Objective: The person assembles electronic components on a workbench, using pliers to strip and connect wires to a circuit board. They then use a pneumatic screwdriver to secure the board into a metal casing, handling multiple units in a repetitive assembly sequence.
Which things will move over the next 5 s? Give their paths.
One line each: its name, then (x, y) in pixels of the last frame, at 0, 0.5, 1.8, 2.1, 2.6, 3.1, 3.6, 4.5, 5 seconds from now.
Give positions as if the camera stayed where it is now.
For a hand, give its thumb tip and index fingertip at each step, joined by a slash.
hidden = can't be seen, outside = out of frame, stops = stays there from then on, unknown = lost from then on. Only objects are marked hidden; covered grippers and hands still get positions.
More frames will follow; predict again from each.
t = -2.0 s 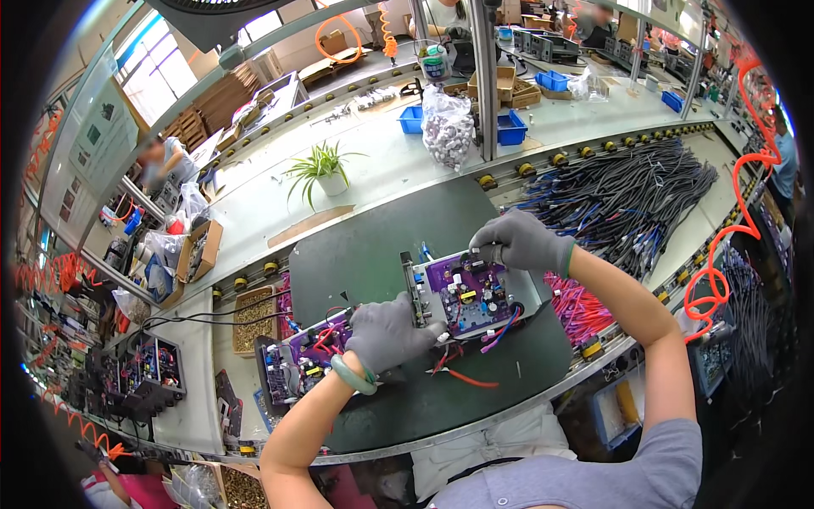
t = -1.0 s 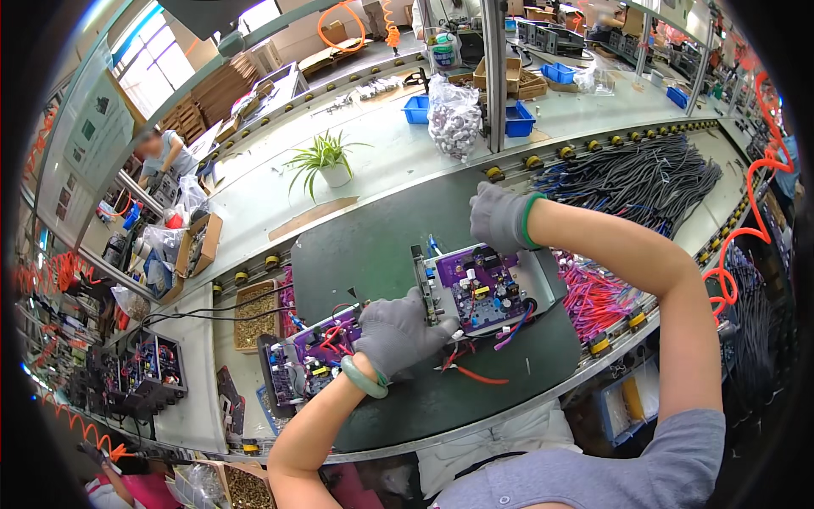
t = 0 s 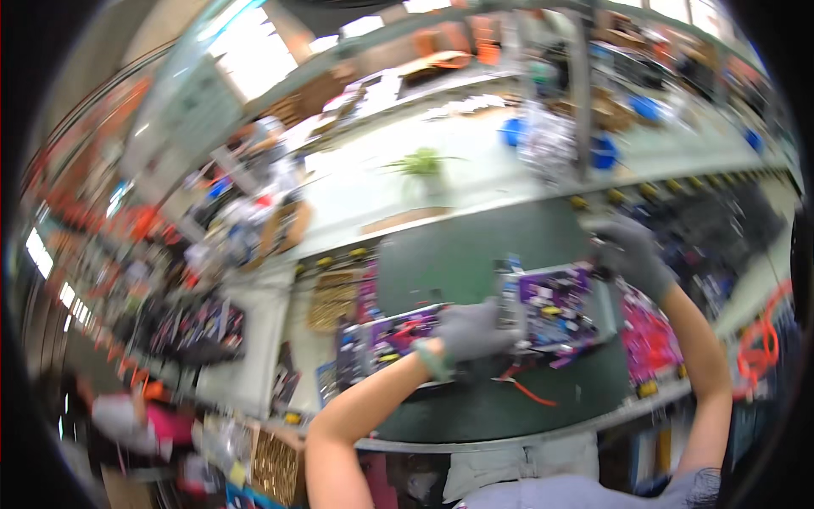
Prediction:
metal casing with purple circuit board: (557, 309) (564, 295) (581, 316) (578, 310) (575, 322) (573, 326) (581, 332) (568, 327) (572, 327)
left hand: (521, 333)/(495, 316) (530, 319)/(510, 296) (543, 318)/(514, 333) (541, 322)/(514, 335) (536, 332)/(509, 341) (524, 301)/(506, 282) (597, 307)/(593, 298) (538, 319)/(538, 307) (540, 320)/(541, 310)
right hand: (603, 247)/(599, 232) (607, 249)/(602, 252) (651, 321)/(639, 298) (626, 315)/(634, 293) (618, 331)/(630, 298) (600, 371)/(600, 357) (602, 315)/(602, 309) (598, 321)/(600, 325) (606, 323)/(610, 324)

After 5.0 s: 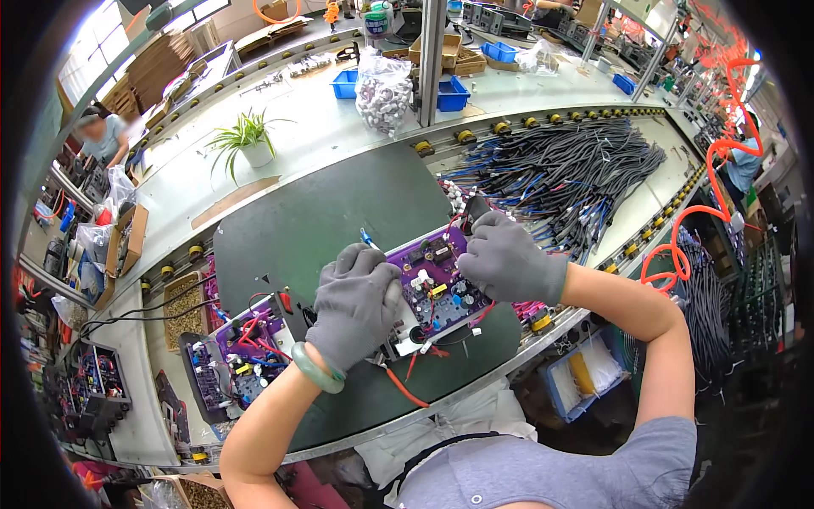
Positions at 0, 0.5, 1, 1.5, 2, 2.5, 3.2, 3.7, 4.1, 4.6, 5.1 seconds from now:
metal casing with purple circuit board: (436, 282) (438, 282) (433, 286) (450, 279) (455, 287) (437, 283) (441, 290) (436, 285) (435, 287) (439, 283) (440, 282)
left hand: (395, 284)/(394, 272) (397, 288)/(395, 274) (393, 286)/(391, 270) (477, 265)/(476, 241) (475, 252)/(466, 243) (470, 259)/(461, 269) (467, 243)/(456, 254) (408, 300)/(405, 290) (410, 299)/(407, 291) (418, 298)/(412, 291) (431, 306)/(419, 295)
right hand: (476, 269)/(481, 270) (479, 274)/(484, 271) (471, 273)/(469, 270) (483, 274)/(486, 262) (469, 255)/(474, 250) (474, 253)/(477, 251) (481, 250)/(484, 250) (468, 252)/(482, 255) (468, 255)/(484, 257) (468, 259)/(470, 255) (453, 335)/(453, 322)

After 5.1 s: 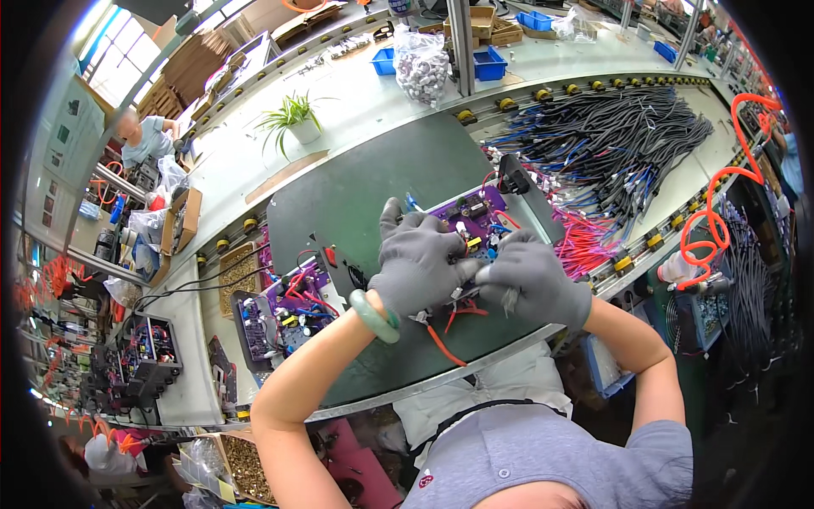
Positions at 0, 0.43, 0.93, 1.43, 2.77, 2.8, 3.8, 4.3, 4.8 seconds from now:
left hand: (467, 263)/(457, 253) (457, 265)/(454, 249) (444, 208)/(437, 211) (434, 210)/(430, 213) (439, 218)/(434, 215) (439, 223)/(436, 217) (404, 253)/(386, 211) (410, 269)/(403, 253) (411, 267)/(407, 254)
right hand: (486, 289)/(485, 276) (463, 245)/(469, 238) (431, 278)/(434, 257) (454, 283)/(456, 276) (452, 262)/(455, 247) (454, 254)/(458, 238) (431, 232)/(429, 236) (428, 251)/(422, 252) (423, 253)/(426, 259)

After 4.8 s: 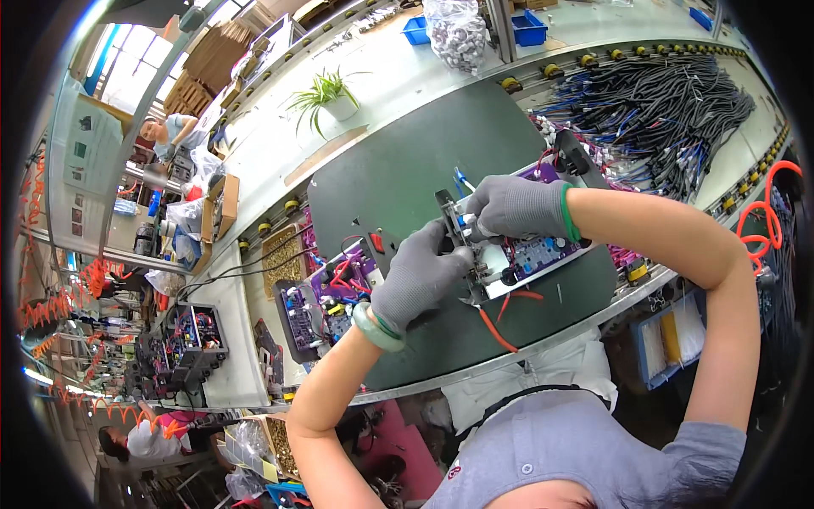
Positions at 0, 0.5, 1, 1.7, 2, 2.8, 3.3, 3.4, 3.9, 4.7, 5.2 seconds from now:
metal casing with purple circuit board: (528, 229) (531, 217) (531, 228) (526, 224) (531, 227) (540, 212) (548, 210) (532, 215) stops
short red wire with purple ends: hidden hidden hidden hidden hidden hidden hidden hidden hidden (515, 238) (553, 257)
short red wire with purple ends: hidden hidden hidden hidden hidden hidden hidden hidden hidden (526, 233) (580, 252)
left hand: (465, 250)/(460, 234) (480, 221)/(469, 201) (466, 214)/(462, 216) (464, 239)/(465, 231) (467, 242)/(468, 236) (274, 364)/(266, 355) (348, 321)/(334, 310) (354, 319)/(345, 308) (334, 326)/(326, 320) (486, 274)/(492, 265) (520, 279)/(515, 275)
right hand: (477, 234)/(480, 240) (489, 215)/(490, 206) (488, 221)/(482, 213) (494, 220)/(493, 218) (491, 227)/(490, 223) (597, 152)/(587, 143) (601, 156)/(590, 148) (593, 162)/(585, 155) (582, 165)/(575, 160) (486, 275)/(479, 257) (531, 278)/(528, 260)

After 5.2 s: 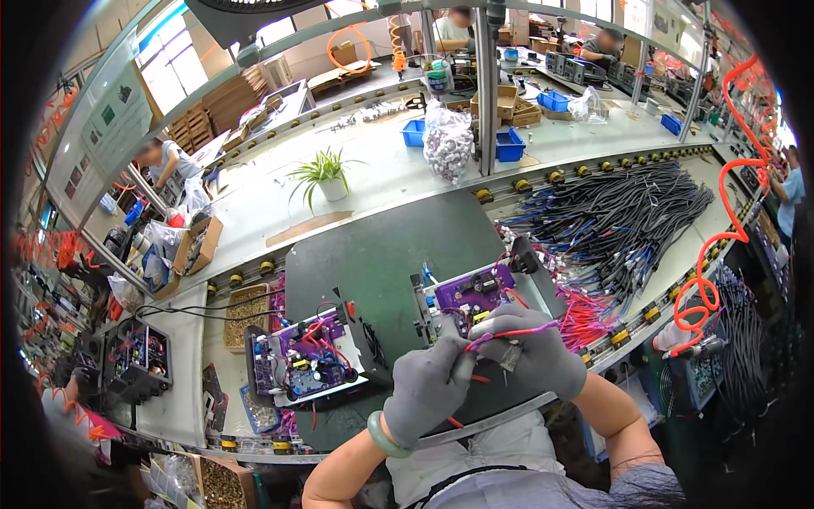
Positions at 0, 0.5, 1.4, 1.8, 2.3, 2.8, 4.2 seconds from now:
metal casing with purple circuit board: (483, 300) (483, 300) (486, 311) (480, 320) (484, 312) (486, 313) (492, 312)
short red wire with purple ends: (499, 336) (452, 236) (479, 288) (479, 298) (476, 263) (477, 268) (496, 277)
short red wire with purple ends: (521, 332) (542, 264) (499, 283) (498, 284) (499, 285) (504, 273) hidden
left hand: (469, 355)/(466, 351) (462, 250)/(458, 255) (477, 307)/(479, 302) (478, 316)/(480, 308) (488, 295)/(480, 290) (488, 294)/(483, 290) (489, 311)/(492, 295)
right hand: (479, 351)/(477, 337) (526, 282)/(524, 276) (505, 300)/(508, 293) (511, 302)/(508, 297) (502, 292)/(504, 288) (502, 290)/(506, 282) (502, 293)/(505, 280)

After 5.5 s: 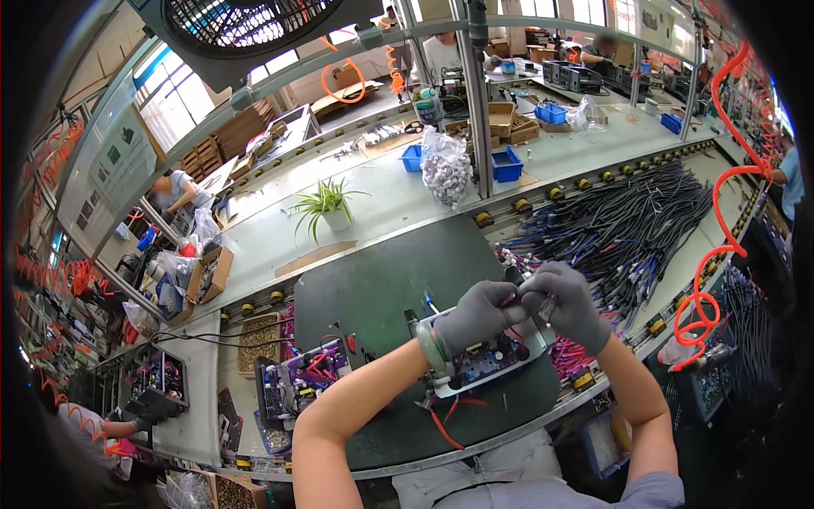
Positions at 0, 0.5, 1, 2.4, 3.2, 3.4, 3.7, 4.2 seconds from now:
short red wire with purple ends: (513, 302) (514, 298) (518, 295) (495, 302) stops
left hand: (525, 315)/(522, 310) (507, 303)/(499, 305) (509, 304)/(501, 304) (494, 302)/(487, 304) (497, 302)/(491, 304) (494, 303)/(488, 304) (497, 302)/(492, 303) (460, 285)/(459, 276)

